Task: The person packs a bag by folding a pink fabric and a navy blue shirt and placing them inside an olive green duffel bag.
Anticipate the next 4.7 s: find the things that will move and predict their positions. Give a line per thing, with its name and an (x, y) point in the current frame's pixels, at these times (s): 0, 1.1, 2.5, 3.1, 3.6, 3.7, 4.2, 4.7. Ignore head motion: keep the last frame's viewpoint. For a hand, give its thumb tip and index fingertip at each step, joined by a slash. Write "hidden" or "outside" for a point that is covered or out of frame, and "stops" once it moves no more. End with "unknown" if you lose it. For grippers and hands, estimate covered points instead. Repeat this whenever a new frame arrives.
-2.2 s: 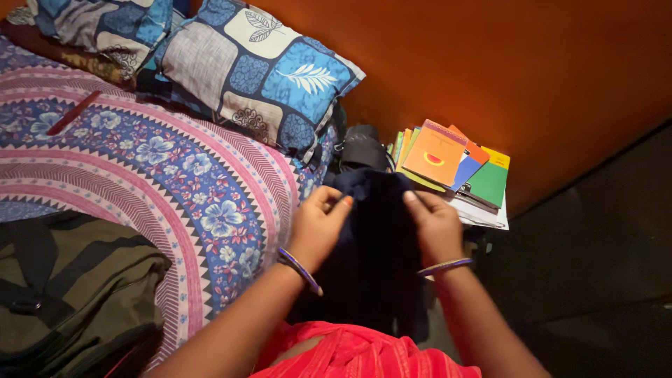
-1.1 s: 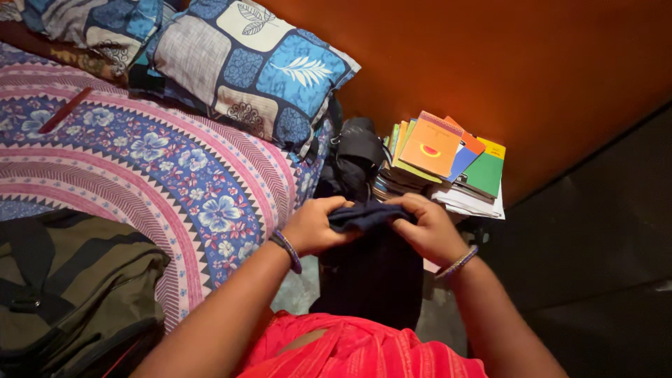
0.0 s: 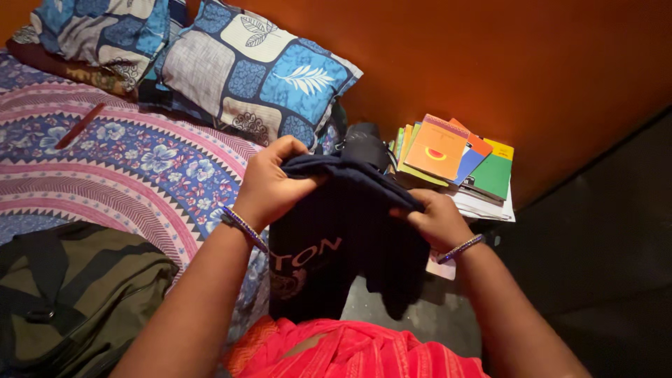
navy blue printed shirt: (344, 226) (388, 231) (393, 282) (364, 270) (351, 181) (323, 209) (314, 238) (311, 249)
left hand: (323, 178)/(310, 168) (417, 169)/(414, 159) (344, 212)/(397, 247) (333, 164)/(360, 200) (297, 212)/(333, 210) (303, 209)/(358, 201) (291, 221)/(349, 213) (286, 222)/(342, 214)
right hand: (404, 219)/(396, 206) (402, 195)/(403, 176) (415, 216)/(418, 211) (386, 255)/(380, 216) (365, 221)/(383, 168) (319, 254)/(337, 192) (360, 211)/(393, 180) (382, 208)/(413, 193)

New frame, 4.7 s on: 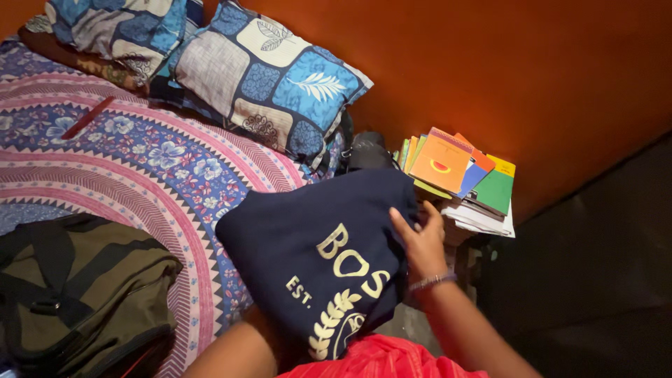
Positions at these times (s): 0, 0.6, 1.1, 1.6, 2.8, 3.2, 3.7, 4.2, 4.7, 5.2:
navy blue printed shirt: (318, 254) (311, 254) (333, 247) (327, 245) (316, 237) (340, 238) (377, 217) (370, 237) (355, 252) (369, 259)
left hand: (296, 225)/(351, 221) (291, 228)/(345, 222) (290, 228)/(343, 223) (284, 221)/(336, 213) (271, 210)/(319, 196) (282, 218)/(321, 209) (307, 204)/(320, 188) (295, 196)/(361, 207) (280, 180)/(341, 192) (336, 209)/(351, 209)
right hand: (392, 217)/(422, 204) (405, 201)/(380, 201) (408, 209)/(403, 203) (431, 207)/(424, 203) (392, 233)/(346, 238) (397, 206)/(378, 226) (463, 170)/(430, 169) (473, 146)/(429, 148) (454, 208)/(398, 206) (429, 217)/(402, 218)

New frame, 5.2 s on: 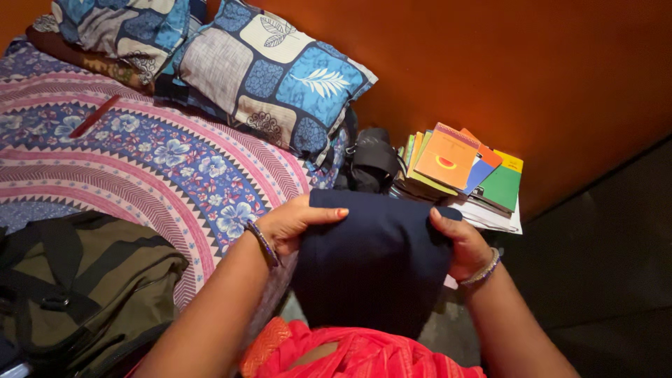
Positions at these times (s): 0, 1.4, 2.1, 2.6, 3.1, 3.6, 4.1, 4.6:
navy blue printed shirt: (373, 257) (307, 242) (331, 276) (374, 264) (306, 283) (224, 320) (170, 320) (36, 276)
left hand: (340, 207)/(355, 207) (287, 219)/(326, 216) (298, 245)/(344, 249) (266, 254)/(318, 261) (256, 317)/(279, 306) (174, 377)/(180, 352) outside outside
right hand: (434, 214)/(407, 215) (416, 289)/(379, 279) (410, 228)/(380, 237) (424, 216)/(399, 218) (347, 226)/(323, 237) (270, 251)/(250, 259) (204, 260)/(193, 262) (65, 213)/(52, 212)

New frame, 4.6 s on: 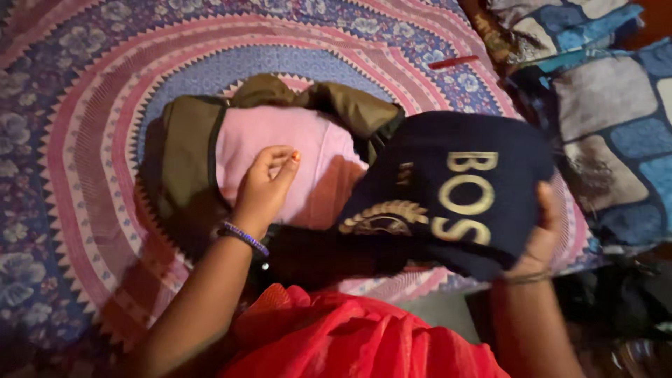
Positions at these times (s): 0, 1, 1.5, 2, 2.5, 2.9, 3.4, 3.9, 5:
navy blue printed shirt: (452, 194) (337, 147) (268, 135) (267, 141) (369, 166) (375, 159) (380, 198) (385, 174) (367, 184)
olive green duffel bag: (278, 173) (278, 173) (303, 186) (301, 182) (306, 178) (309, 170) (304, 167) (301, 165) (295, 151)
left hand: (292, 156)/(287, 150) (310, 147)/(331, 164) (239, 151)/(250, 154) (241, 157)/(250, 158) (346, 181)/(349, 185) (362, 169)/(363, 173) (378, 202)/(375, 199) (398, 179)/(382, 134) (375, 238)/(398, 202)
right hand: (550, 187)/(513, 164) (367, 180)/(349, 157) (372, 179)/(386, 166) (424, 159)/(431, 152) (463, 151)/(469, 144) (467, 150)/(473, 143) (463, 156)/(468, 147) (447, 156)/(454, 148) (422, 161)/(433, 151)

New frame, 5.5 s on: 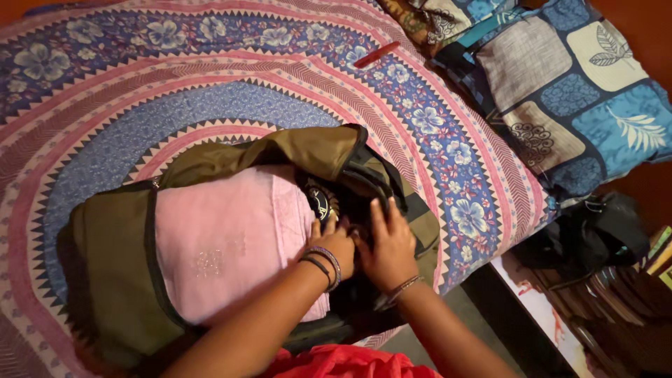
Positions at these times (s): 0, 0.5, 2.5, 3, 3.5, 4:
navy blue printed shirt: (336, 215) (338, 232) (340, 255) (339, 266) (346, 262) (336, 247)
left hand: (355, 256)/(353, 227) (344, 284)/(345, 246) (345, 247)/(339, 229) (353, 241)/(350, 227) (343, 244)/(340, 227) (306, 236)/(289, 210)
right hand: (359, 238)/(375, 202) (355, 271)/(363, 229) unknown

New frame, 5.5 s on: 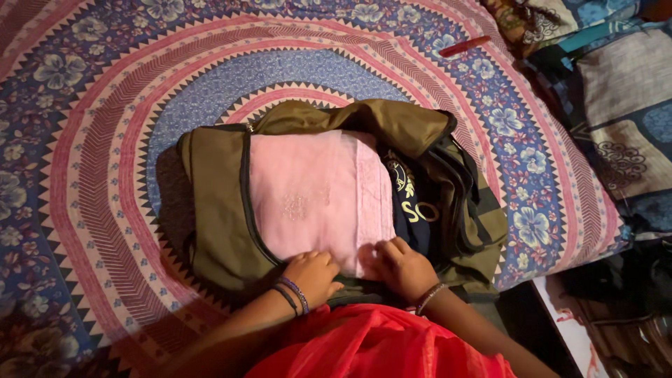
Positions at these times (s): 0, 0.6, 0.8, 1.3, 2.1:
olive green duffel bag: (336, 205) (336, 205) (336, 205) (345, 193) (342, 177)
folded pink fabric: (320, 200) (324, 205) (326, 200) (329, 209) (315, 215)
left hand: (341, 288)/(332, 276) (349, 304)/(336, 292) (357, 213)/(350, 202) (381, 173)/(373, 142) (354, 178)/(356, 166)
right hand: (372, 263)/(375, 251) (374, 272)/(368, 267) (379, 198)/(381, 189) (395, 146)/(406, 121) (383, 155)/(394, 134)

